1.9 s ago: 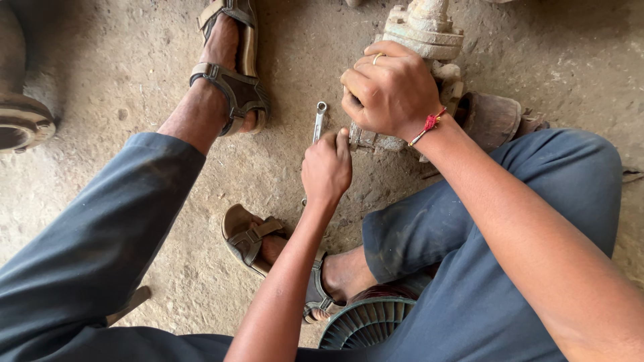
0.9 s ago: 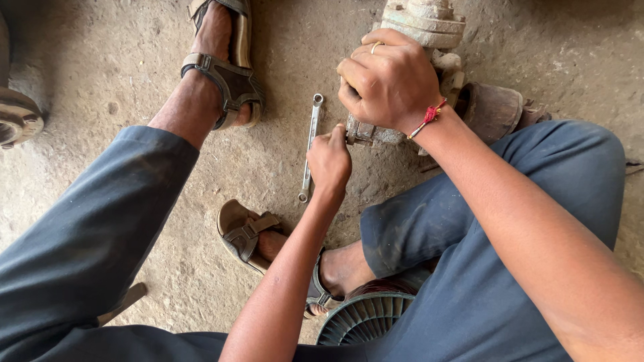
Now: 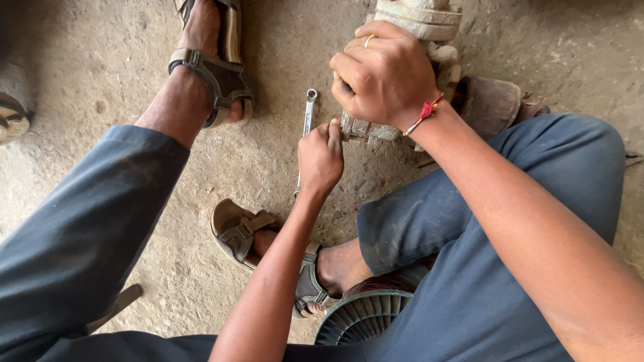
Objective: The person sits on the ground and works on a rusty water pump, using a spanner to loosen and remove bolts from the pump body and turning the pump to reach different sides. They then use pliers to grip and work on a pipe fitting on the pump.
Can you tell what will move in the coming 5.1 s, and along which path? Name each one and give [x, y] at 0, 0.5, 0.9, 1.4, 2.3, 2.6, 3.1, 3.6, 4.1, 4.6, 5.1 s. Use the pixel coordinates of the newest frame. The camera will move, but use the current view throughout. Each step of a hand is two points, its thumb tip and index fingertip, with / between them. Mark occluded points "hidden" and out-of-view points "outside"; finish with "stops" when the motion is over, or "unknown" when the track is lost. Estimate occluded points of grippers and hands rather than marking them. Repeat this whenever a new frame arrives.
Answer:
rusty bolt: [344, 138] [343, 137] [342, 137] [342, 136] [344, 137] [345, 136] [344, 136] [345, 136] [341, 134] [331, 130] [321, 137]
left hand: [335, 120]/[340, 144] [335, 116]/[333, 130] [331, 119]/[335, 140] [334, 115]/[340, 135] [333, 113]/[334, 138] [335, 115]/[340, 137] [336, 116]/[338, 145] [334, 115]/[336, 139] [327, 112]/[336, 139] [315, 104]/[326, 115] [317, 123]/[321, 136]

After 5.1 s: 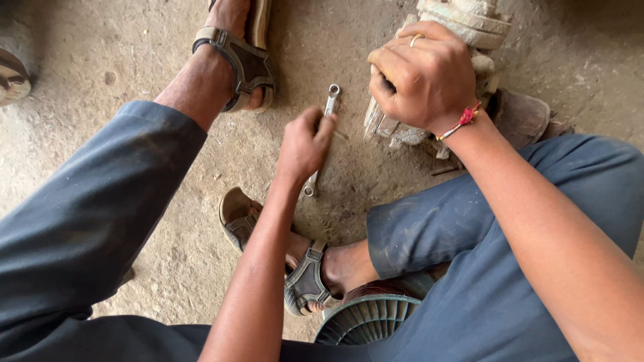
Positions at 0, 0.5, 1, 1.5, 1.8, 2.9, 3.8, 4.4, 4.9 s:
corroded whitish water pump: [447, 64] [448, 58] [437, 56] [447, 51] [431, 63] [418, 71] [440, 54] [439, 61] [439, 61]
silver ring spanner: [323, 141] [325, 135] [333, 109] [367, 101] [317, 123] [343, 109] [369, 121] [377, 151] [360, 178]
rusty bolt: [339, 134] [351, 161] [351, 161] [351, 161] hidden hidden hidden hidden hidden
left hand: [332, 119]/[334, 133] [329, 135]/[311, 136] [342, 111]/[335, 105] [371, 103]/[378, 76] [343, 103]/[353, 69] [344, 128]/[344, 91] [365, 124]/[370, 97] [332, 113]/[350, 117] [362, 121]/[346, 89]
right hand: [383, 62]/[379, 67] [383, 61]/[380, 67] [390, 53]/[388, 50] outside outside [458, 30]/outside [493, 9]/outside [397, 189]/[403, 185] [365, 212]/[376, 215]

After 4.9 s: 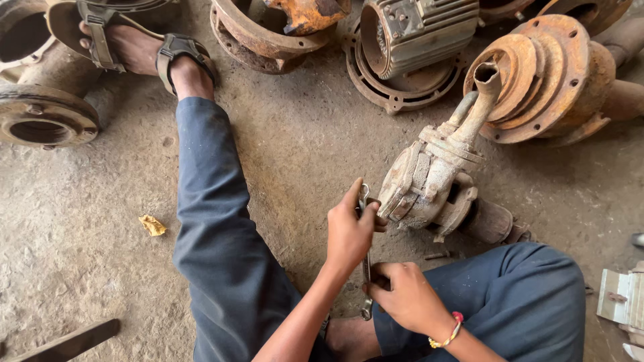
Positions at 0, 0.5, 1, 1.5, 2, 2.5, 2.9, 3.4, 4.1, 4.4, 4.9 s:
corroded whitish water pump: [435, 173] [435, 173] [435, 173] [435, 173] [446, 180] [451, 182] [450, 184] [452, 185] [453, 183] [453, 182] [490, 132]
silver ring spanner: [365, 253] [378, 253] [343, 237] [344, 246] [344, 255] hidden hidden hidden [397, 274] [434, 272] [436, 208]
left hand: [372, 206]/[361, 181] [390, 195]/[392, 178] [379, 194]/[390, 176] [384, 190]/[390, 182] [400, 204]/[407, 192] [412, 212]/[419, 195] [409, 213]/[414, 205] [406, 213]/[411, 205] [418, 205]/[409, 212] [420, 198]/[409, 211] [408, 207]/[411, 201]
right hand: [368, 286]/[376, 290] [377, 273]/[382, 268] [370, 275]/[376, 264] [332, 243]/[333, 245] [332, 247]/[329, 259] [338, 273]/[336, 280] [348, 281]/[340, 282] [349, 284]/[339, 286] [363, 333]/[376, 302] [437, 310]/[450, 297] [416, 77]/[443, 82]

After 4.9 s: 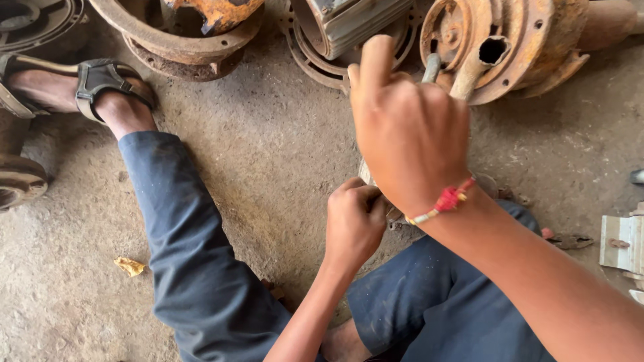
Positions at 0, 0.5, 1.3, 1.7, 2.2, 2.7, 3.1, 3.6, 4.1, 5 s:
corroded whitish water pump: [453, 101] [410, 168] [418, 175] [424, 174] [427, 179] [419, 167] [417, 164] [409, 163] [407, 149] [422, 169]
silver ring spanner: [407, 197] [399, 130] [391, 145] [373, 148] [354, 185] [342, 186] [353, 216] [366, 251] [371, 197] [368, 138]
left hand: [381, 197]/[385, 190] [379, 201]/[383, 188] [382, 205]/[394, 190] [400, 196]/[393, 167] [404, 196]/[382, 192] [394, 188]/[374, 188] [386, 181]/[369, 193] [376, 168]/[369, 187] [366, 172]/[365, 189] [404, 183]/[380, 161]
right hand: [345, 66]/[377, 65] [419, 31]/[430, 20] [382, 68]/[383, 59] [363, 124]/[363, 115] [331, 129]/[326, 121] [339, 255]/[347, 251] [325, 235]/[324, 251] [352, 297]/[354, 304] [366, 219]/[375, 193] [376, 126]/[377, 119]

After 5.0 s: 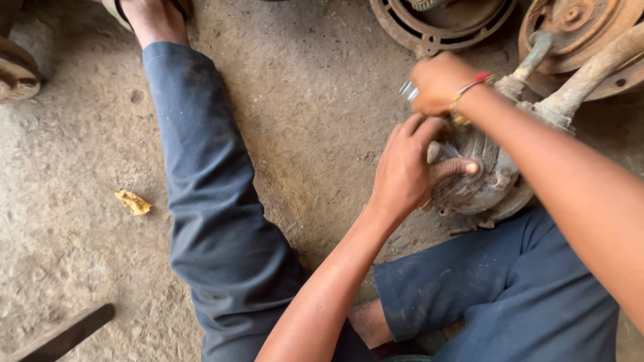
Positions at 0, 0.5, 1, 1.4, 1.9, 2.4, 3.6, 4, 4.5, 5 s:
corroded whitish water pump: [493, 159] [492, 158] [487, 148] [491, 145] [475, 159] [483, 149] [499, 144] [503, 143] [495, 145] [492, 139]
silver ring spanner: [428, 113] [447, 162] [420, 225] [464, 233] [467, 121] [504, 109] hidden hidden [428, 138] [430, 148]
left hand: [476, 170]/[447, 140] [470, 164]/[430, 176] [452, 147]/[428, 182] [456, 145]/[434, 174] [437, 144]/[429, 160] [452, 161]/[442, 175] [462, 166]/[447, 166] [469, 182]/[467, 178] [461, 186]/[468, 179] [455, 191]/[469, 175]
right hand: [431, 101]/[431, 95] [391, 110]/[388, 105] [384, 288]/[392, 254] [471, 287]/[494, 240] [518, 6]/outside [555, 42]/[560, 40] [368, 187]/[369, 193] [392, 122]/[394, 110] [431, 337]/[417, 316] [395, 125]/[398, 94]

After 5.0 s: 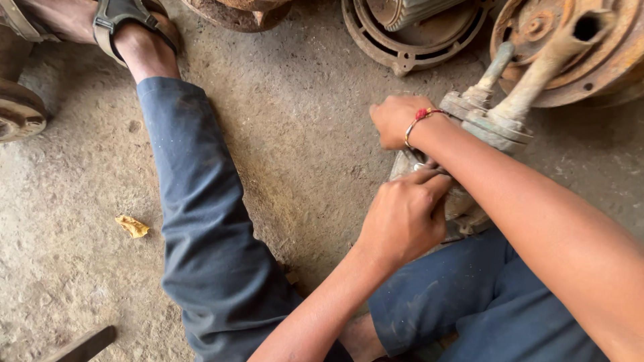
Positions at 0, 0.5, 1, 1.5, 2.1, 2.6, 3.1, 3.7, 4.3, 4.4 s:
corroded whitish water pump: [468, 149] [465, 163] [456, 169] [464, 152] [468, 155] [468, 139] [469, 154] [462, 154] [459, 162] [459, 159]
silver ring spanner: [415, 159] [406, 117] [453, 91] [450, 239] [422, 97] [377, 162] [372, 162] [414, 255] [427, 92] [423, 118]
left hand: [438, 200]/[449, 184] [442, 210]/[444, 164] [408, 182]/[402, 165] [413, 202]/[421, 168] [415, 196]/[420, 171] [426, 179]/[428, 160] [423, 178]/[419, 161] [429, 166]/[416, 174] [413, 183]/[416, 168] [416, 192]/[425, 171]
right hand: [382, 139]/[384, 109] [408, 94]/[420, 69] [461, 70]/[492, 46] [448, 261]/[458, 229] [413, 87]/[422, 86] [452, 156]/[445, 148] [341, 199]/[353, 200] [401, 305]/[417, 257] [425, 56]/[453, 17] [422, 92]/[437, 58]

